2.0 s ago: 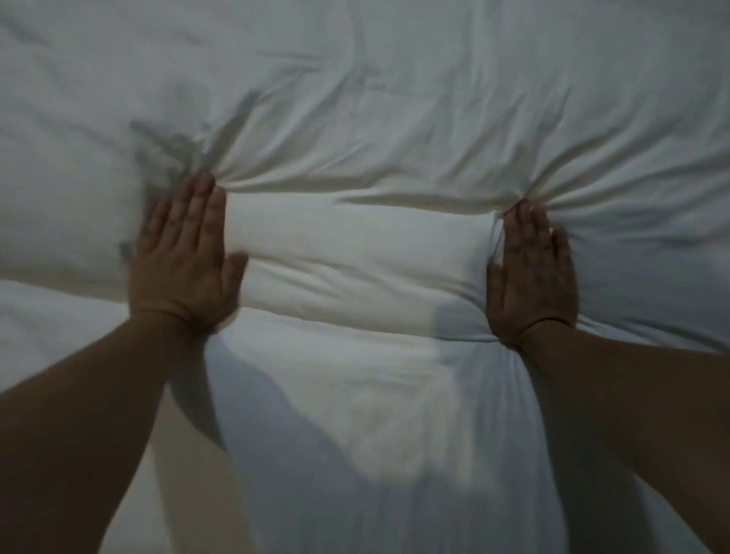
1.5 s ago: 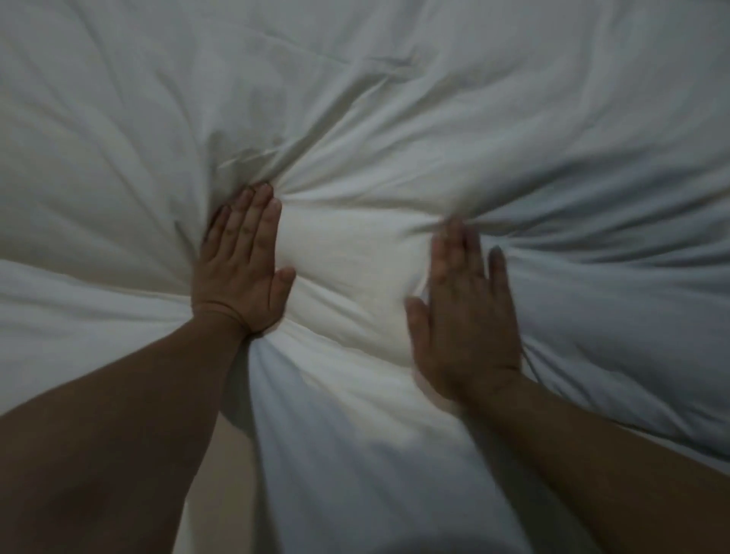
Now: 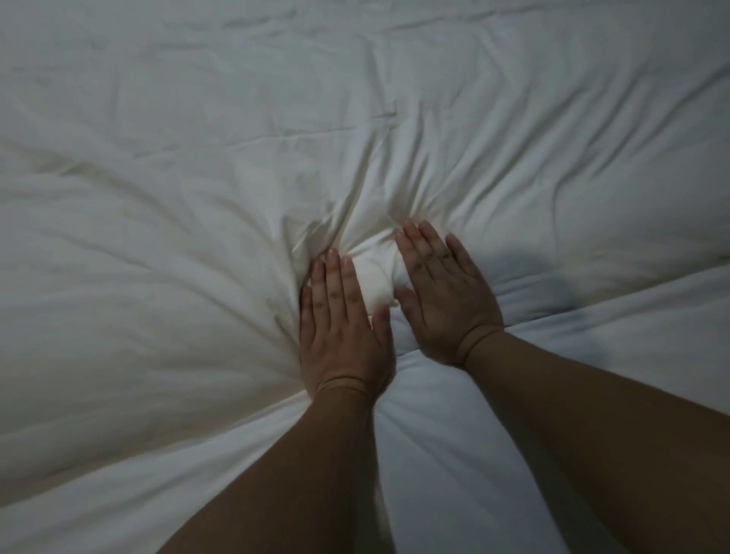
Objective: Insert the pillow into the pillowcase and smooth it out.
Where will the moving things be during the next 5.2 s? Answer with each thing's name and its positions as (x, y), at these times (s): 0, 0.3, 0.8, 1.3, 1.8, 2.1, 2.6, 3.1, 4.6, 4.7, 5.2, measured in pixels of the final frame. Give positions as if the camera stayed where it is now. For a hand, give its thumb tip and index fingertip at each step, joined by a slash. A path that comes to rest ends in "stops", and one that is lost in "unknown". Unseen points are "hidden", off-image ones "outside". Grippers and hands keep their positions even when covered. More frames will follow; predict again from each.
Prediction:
white folded duvet: (365, 211) (357, 216) (208, 248) outside outside outside outside outside (290, 213) (320, 205) (395, 177)
left hand: (377, 300)/(333, 257) (380, 303)/(337, 260) (160, 368)/(124, 303) outside outside outside outside outside (248, 264)/(213, 215) stops
right hand: (401, 281)/(405, 231) (399, 276)/(410, 230) (366, 272)/(408, 238) outside/(35, 304) outside outside outside (24, 367)/(65, 296) (305, 280)/(337, 228) (310, 282)/(332, 223) (514, 219)/(533, 180)

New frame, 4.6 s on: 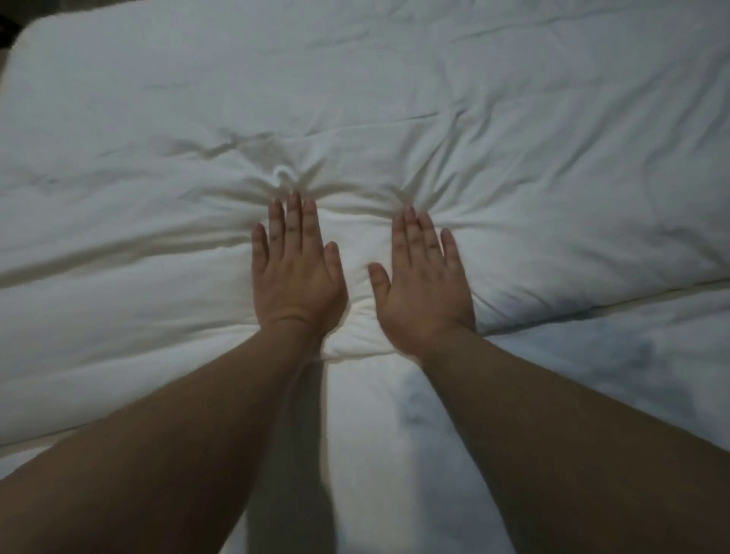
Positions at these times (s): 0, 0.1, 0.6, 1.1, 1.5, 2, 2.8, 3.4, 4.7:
white folded duvet: (365, 200) (393, 194) (463, 169) (584, 153) (632, 144) (650, 135) outside outside outside
left hand: (325, 246)/(298, 202) (327, 243)/(300, 200) (329, 243)/(300, 204) (532, 227)/(506, 183) (536, 228)/(507, 183) (533, 230)/(504, 185) (724, 201)/(697, 161) outside outside
right hand: (377, 261)/(406, 215) (382, 262)/(402, 211) (583, 210)/(604, 173) (588, 212)/(607, 171) outside (727, 193)/outside outside outside outside

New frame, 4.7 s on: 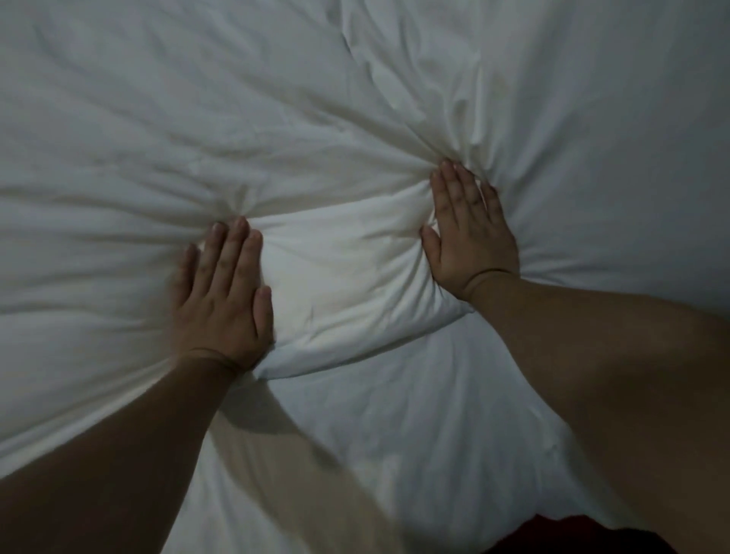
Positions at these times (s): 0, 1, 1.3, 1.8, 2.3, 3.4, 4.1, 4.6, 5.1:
white folded duvet: (365, 183) (397, 168) (37, 165) stops
left hand: (257, 285)/(244, 232) outside/(599, 257) unknown
right hand: (429, 221)/(444, 168) outside unknown

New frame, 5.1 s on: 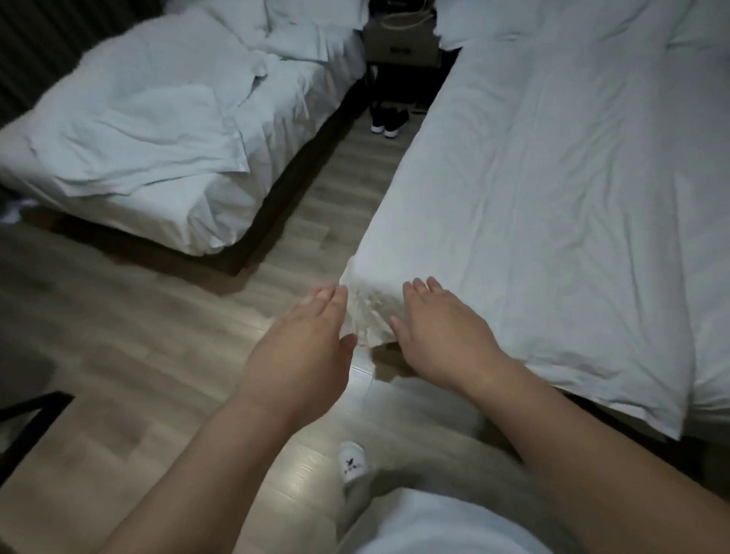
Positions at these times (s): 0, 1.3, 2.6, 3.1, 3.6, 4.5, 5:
white folded duvet: (582, 206) (582, 206) (531, 275) (537, 273) (535, 272) (541, 238) (544, 215)
left hand: (355, 321)/(343, 265) (376, 107)/(402, 98) (500, 249)/(526, 246) (500, 251)/(525, 248) (499, 252)/(525, 247) (515, 205)/(539, 196) (520, 207)/(537, 201)
right hand: (395, 312)/(408, 277) (412, 148)/(439, 158) (494, 269)/(515, 283) (479, 337)/(477, 358) (507, 258)/(528, 268) (509, 258)/(529, 268) (524, 210)/(544, 215)

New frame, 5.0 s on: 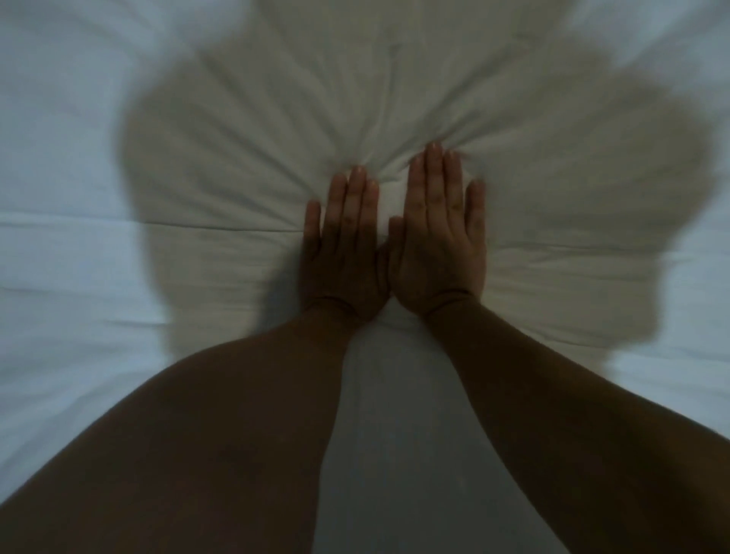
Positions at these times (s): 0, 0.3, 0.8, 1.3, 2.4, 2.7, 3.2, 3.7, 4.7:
white folded duvet: (365, 160) (338, 158) (202, 172) (97, 170) outside outside outside outside outside
left hand: (384, 225)/(359, 181) (381, 229)/(363, 181) (145, 219)/(102, 156) (158, 217)/(121, 163) outside outside outside outside outside
right hand: (405, 213)/(430, 157) (404, 213)/(430, 154) (408, 210)/(438, 152) (236, 244)/(255, 183) (213, 235)/(250, 186) outside/(38, 173) outside outside outside

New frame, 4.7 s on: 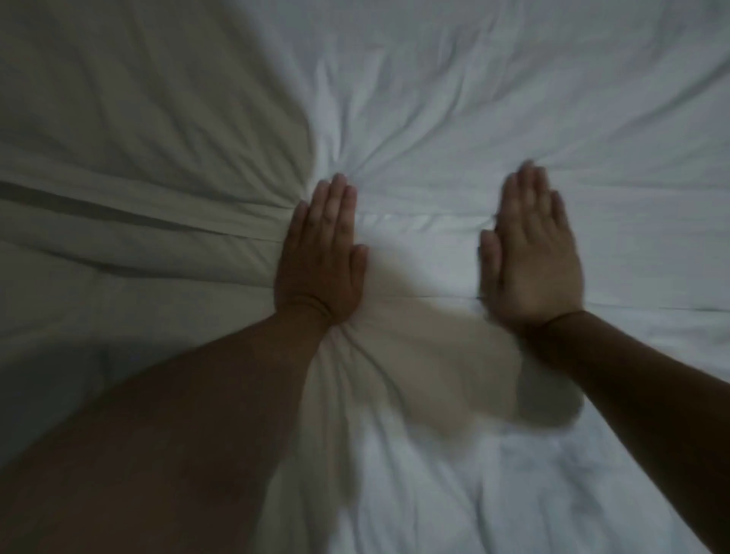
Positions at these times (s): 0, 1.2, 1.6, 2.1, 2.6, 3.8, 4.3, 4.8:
white folded duvet: (376, 154) (128, 134) (17, 68) (47, 63) (180, 65) outside outside outside
left hand: (357, 242)/(344, 188) (159, 204)/(124, 157) outside outside (187, 185)/(162, 131) outside outside outside
right hand: (490, 228)/(521, 175) (199, 213)/(222, 167) (192, 214)/(219, 167) (190, 212)/(218, 165) (201, 229)/(224, 183) outside outside outside

